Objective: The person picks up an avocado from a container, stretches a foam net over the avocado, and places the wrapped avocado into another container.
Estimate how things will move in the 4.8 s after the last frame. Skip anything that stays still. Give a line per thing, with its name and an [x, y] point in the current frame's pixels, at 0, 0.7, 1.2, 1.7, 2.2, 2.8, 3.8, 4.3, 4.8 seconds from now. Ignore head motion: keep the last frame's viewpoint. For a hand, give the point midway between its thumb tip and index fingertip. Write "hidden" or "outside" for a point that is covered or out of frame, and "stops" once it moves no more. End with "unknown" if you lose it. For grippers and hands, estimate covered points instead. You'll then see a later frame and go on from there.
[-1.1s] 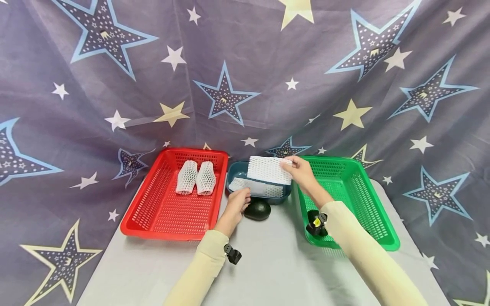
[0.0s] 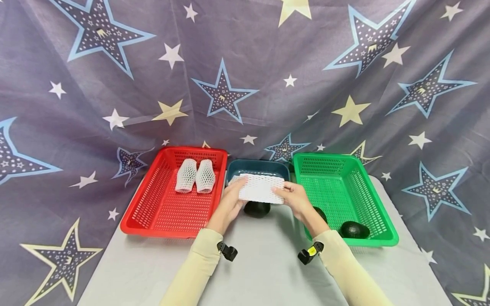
white foam net: [261, 189] [254, 189] [257, 190] [262, 189] [266, 190] [268, 202] [261, 206] [256, 209] [255, 206]
left hand: [243, 178] [256, 189] [257, 192] [257, 191] [255, 190] [251, 197] [243, 201] [238, 203] [239, 205]
right hand: [266, 188] [261, 187] [261, 189] [262, 192] [266, 190] [270, 204] [266, 208] [261, 209] [261, 205]

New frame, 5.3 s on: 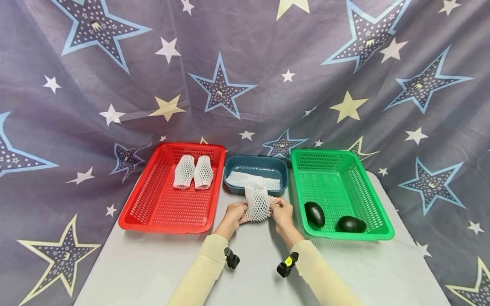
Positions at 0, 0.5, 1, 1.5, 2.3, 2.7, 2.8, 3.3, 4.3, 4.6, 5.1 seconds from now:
white foam net: [257, 203] [256, 204] [258, 202] [255, 204] [256, 204] [257, 204] [257, 203] [258, 197] [259, 192] [256, 192] [255, 189]
dark green avocado: [258, 207] [255, 207] [257, 205] [255, 205] [256, 205] [257, 205] [257, 205] [258, 197] [259, 192] stops
left hand: [243, 206] [240, 206] [241, 204] [238, 205] [239, 203] [241, 200] [242, 200] [242, 194] [247, 192] [248, 192] [250, 188]
right hand: [264, 200] [261, 202] [262, 203] [259, 204] [260, 204] [261, 203] [260, 202] [258, 200] [260, 195] [259, 193] [260, 188]

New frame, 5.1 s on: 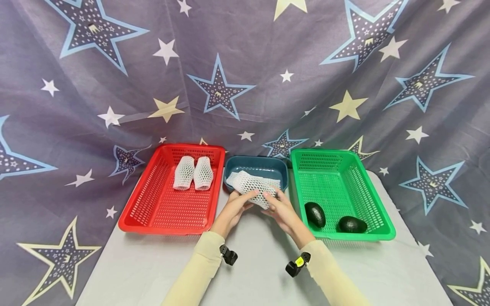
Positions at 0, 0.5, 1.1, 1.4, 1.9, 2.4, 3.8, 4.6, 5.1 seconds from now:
white foam net: [255, 190] [256, 186] [249, 170] [241, 163] [222, 162] [192, 158] [170, 179] stops
dark green avocado: [256, 190] [257, 188] [249, 171] [241, 163] [222, 163] [192, 159] [170, 181] stops
left hand: [249, 188] [247, 185] [243, 168] [235, 161] [217, 159] [188, 153] [160, 177] [162, 183] [159, 181]
right hand: [260, 189] [261, 187] [252, 178] [243, 175] [226, 176] [216, 190] [208, 200] stops

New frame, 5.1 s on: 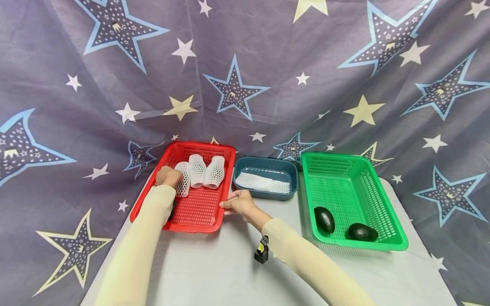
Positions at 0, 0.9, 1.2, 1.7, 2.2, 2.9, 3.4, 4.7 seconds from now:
left hand: [170, 178] [183, 166] [219, 156] [274, 171] [301, 196] [304, 201] stops
right hand: [217, 202] [222, 197] [242, 175] [287, 158] [308, 176] [313, 200] [311, 208] [310, 213]

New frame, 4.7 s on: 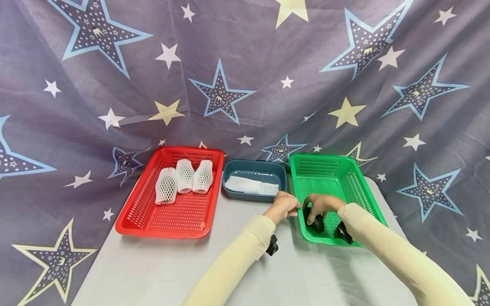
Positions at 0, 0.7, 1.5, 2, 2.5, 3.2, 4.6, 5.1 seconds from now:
dark green avocado: [313, 218] [316, 203] [313, 176] [294, 176] [275, 179] [265, 187] [259, 205] [256, 210]
left hand: [293, 203] [293, 204] [288, 198] [274, 175] [263, 177] [251, 182] [246, 202] [245, 204]
right hand: [299, 214] [305, 196] [306, 169] [290, 170] [275, 173] [268, 184] [260, 204] [259, 204]

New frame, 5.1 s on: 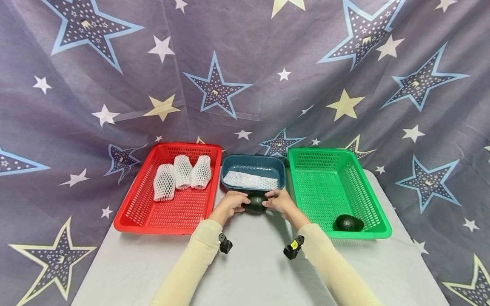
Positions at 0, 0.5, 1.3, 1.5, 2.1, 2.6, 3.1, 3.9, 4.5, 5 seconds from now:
right hand: [257, 199] [258, 200] [258, 201] [258, 201] [258, 200] [255, 182] [251, 169] [246, 176] stops

